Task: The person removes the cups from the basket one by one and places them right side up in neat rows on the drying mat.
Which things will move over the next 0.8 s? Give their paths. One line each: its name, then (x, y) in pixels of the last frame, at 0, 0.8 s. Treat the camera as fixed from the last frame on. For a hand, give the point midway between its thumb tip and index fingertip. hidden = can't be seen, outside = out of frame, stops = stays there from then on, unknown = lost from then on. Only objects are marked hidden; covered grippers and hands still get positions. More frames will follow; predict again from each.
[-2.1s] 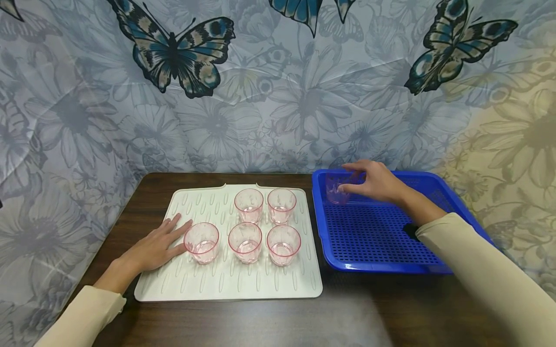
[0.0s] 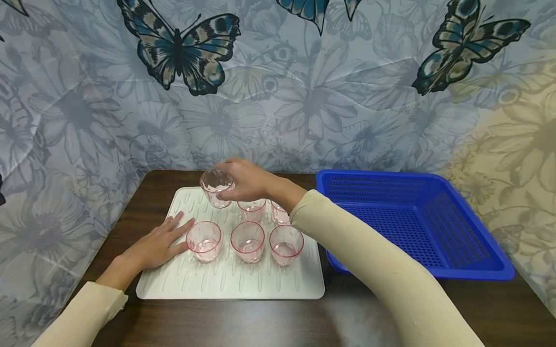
clear pink plastic cup: (217, 189) (209, 202)
right hand: (222, 181) (215, 196)

